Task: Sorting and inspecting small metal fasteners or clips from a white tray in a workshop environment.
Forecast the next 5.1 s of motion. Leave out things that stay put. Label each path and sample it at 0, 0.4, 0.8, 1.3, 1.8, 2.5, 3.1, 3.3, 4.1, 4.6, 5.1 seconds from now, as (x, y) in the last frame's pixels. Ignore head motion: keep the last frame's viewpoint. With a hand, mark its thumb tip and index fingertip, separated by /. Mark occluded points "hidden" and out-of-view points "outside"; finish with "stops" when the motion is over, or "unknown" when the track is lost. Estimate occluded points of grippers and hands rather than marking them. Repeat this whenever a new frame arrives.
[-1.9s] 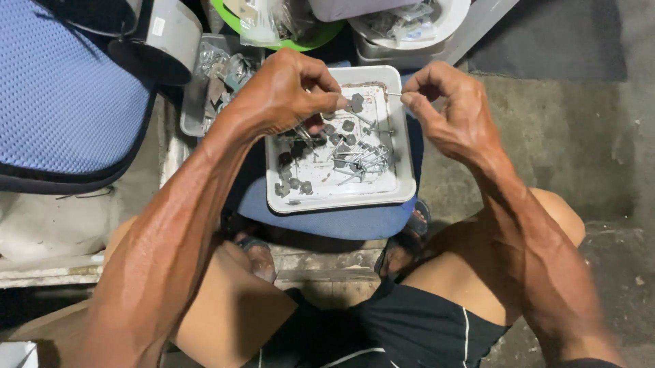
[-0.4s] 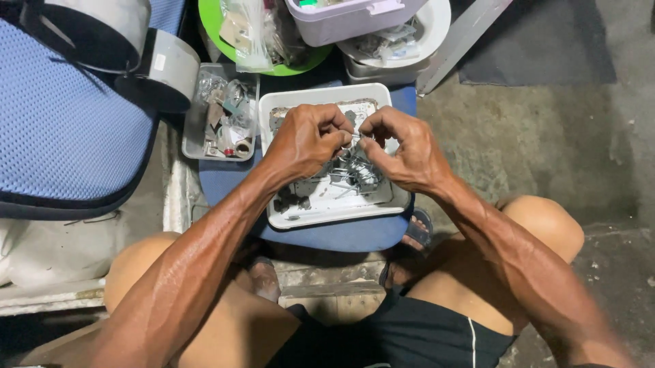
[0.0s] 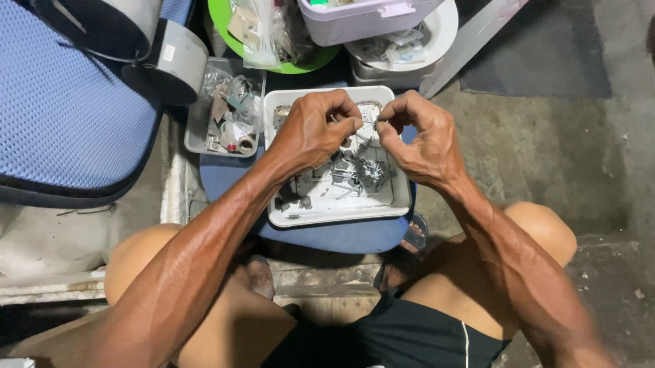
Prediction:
silver roofing nail: hidden hidden hidden hidden hidden (378, 126) (374, 129) (369, 131) (356, 126) hidden hidden
left hand: (352, 122)/(357, 121) (361, 124)/(361, 120) (353, 125)/(348, 119) (293, 139)/(297, 145) (314, 128)/(315, 123) (303, 149)/(305, 154) (348, 139)/(346, 134) (350, 140)/(347, 134) (345, 127)/(352, 122) (315, 135)/(320, 138) (324, 129)/(330, 130)
right hand: (380, 123)/(383, 115) (372, 126)/(371, 127) (384, 133)/(386, 130) (378, 151)/(377, 149) (365, 151)/(362, 147) (371, 135)/(371, 119) (375, 128)/(384, 114) (369, 129)/(377, 119) (357, 133)/(353, 111) (350, 147)/(343, 146) (358, 147)/(360, 146)

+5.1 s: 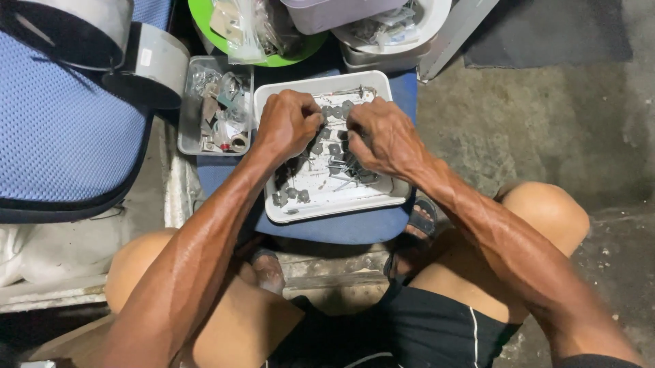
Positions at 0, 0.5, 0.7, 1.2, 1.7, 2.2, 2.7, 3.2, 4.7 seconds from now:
silver roofing nail: hidden (343, 117) (345, 116) (349, 99) hidden hidden hidden hidden hidden
left hand: (317, 118)/(322, 119) (322, 116)/(327, 112) (333, 112)/(340, 110) (344, 100)/(342, 102) (310, 123)/(315, 124) (317, 120)/(321, 117) (324, 109)/(327, 114) (330, 116)/(334, 109) (325, 138)/(326, 132)
right hand: (352, 134)/(354, 134) (356, 124)/(357, 129) (355, 121)/(357, 125) (352, 110)/(357, 84) (356, 119)/(354, 114) (341, 153)/(334, 150) (365, 121)/(362, 104) (361, 127)/(357, 111) (366, 145)/(364, 142)

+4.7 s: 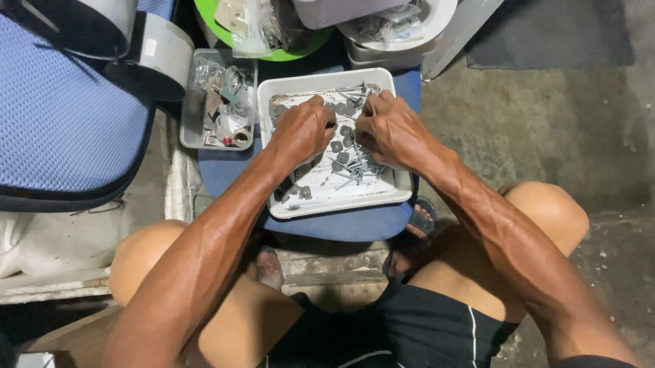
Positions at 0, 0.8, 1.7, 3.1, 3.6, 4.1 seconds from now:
left hand: (328, 136)/(329, 130) (342, 125)/(343, 125) (344, 110)/(355, 105) (317, 142)/(321, 139) (312, 124)/(308, 132) (334, 114)/(340, 114)
right hand: (369, 144)/(367, 141) (376, 133)/(379, 129) (364, 122)/(364, 127) (383, 136)/(382, 134) (363, 129)/(367, 129) (360, 130)/(364, 133)

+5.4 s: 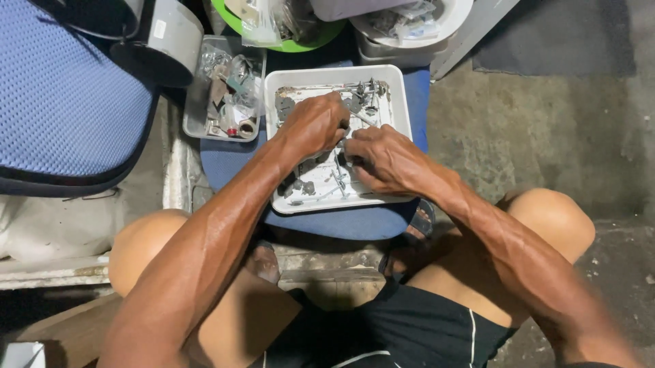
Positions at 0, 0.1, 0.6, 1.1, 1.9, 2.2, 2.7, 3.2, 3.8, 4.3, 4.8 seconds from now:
silver roofing nail: hidden (358, 158) (370, 120) (369, 118) hidden hidden hidden hidden hidden hidden hidden
left hand: (341, 135)/(339, 128) (340, 132)/(341, 133) (351, 106)/(349, 109) (351, 110)/(350, 112) (332, 118)/(336, 122) (330, 108)/(338, 102) (339, 105)/(341, 106) (349, 111)/(356, 109) (361, 114)/(367, 109) (323, 100)/(329, 100) (343, 113)/(343, 109)
right hand: (356, 169)/(352, 166) (368, 164)/(365, 159) (385, 129)/(378, 118) (384, 127)/(376, 115) (375, 129)/(371, 130) (372, 155)/(365, 151) (381, 128)/(385, 121) (378, 131)/(379, 128) (370, 113)/(376, 109) (385, 114)/(386, 103) (379, 146)/(371, 140)

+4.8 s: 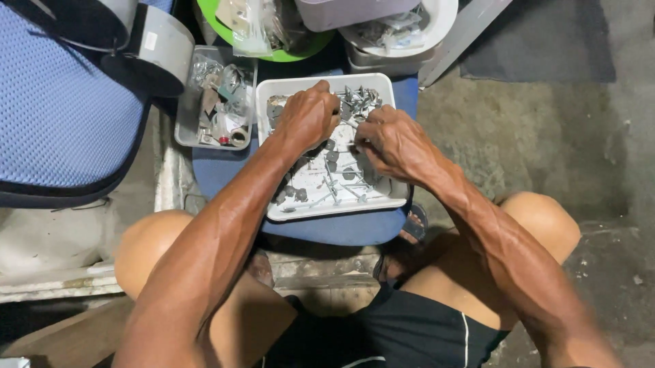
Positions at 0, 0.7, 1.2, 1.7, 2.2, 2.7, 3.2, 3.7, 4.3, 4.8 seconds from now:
silver roofing nail: hidden (358, 116) (362, 101) hidden hidden hidden hidden hidden hidden hidden
silver roofing nail: hidden hidden hidden hidden hidden (369, 131) (360, 123) (343, 121) (350, 120) hidden
left hand: (333, 119)/(334, 114) (345, 110)/(350, 105) (353, 94)/(360, 97) (328, 109)/(334, 104) (313, 153)/(312, 151) (328, 154)/(325, 154) (331, 129)/(338, 120) (333, 126)/(340, 119) (341, 127)/(350, 117) (328, 168)/(326, 173)
right hand: (368, 150)/(361, 144) (366, 125)/(371, 131) (367, 106)/(371, 85) (370, 104)/(374, 96) (344, 152)/(350, 151) (359, 139)/(361, 139) (360, 128)/(356, 122) (351, 130)/(344, 120) (355, 123)/(353, 110) (361, 178)/(354, 174)

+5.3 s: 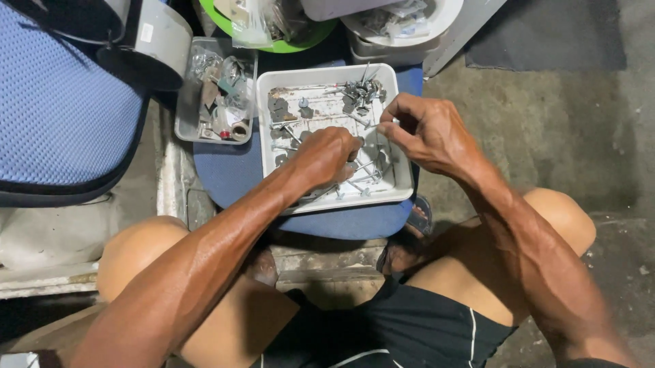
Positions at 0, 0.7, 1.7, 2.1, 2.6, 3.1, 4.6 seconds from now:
silver roofing nail: (385, 124) (359, 123) hidden hidden hidden hidden hidden
left hand: (344, 175)/(343, 170) (337, 120)/(343, 115) (328, 124)/(334, 132) (325, 162)/(319, 154) (317, 157)/(318, 163) (328, 128)/(336, 125) (346, 126)/(353, 122)
right hand: (386, 131)/(387, 123) (376, 132)/(370, 119) (380, 110)/(385, 96) (373, 154)/(373, 150) (371, 138)/(373, 135) (369, 141)/(374, 143) (356, 135)/(358, 117)

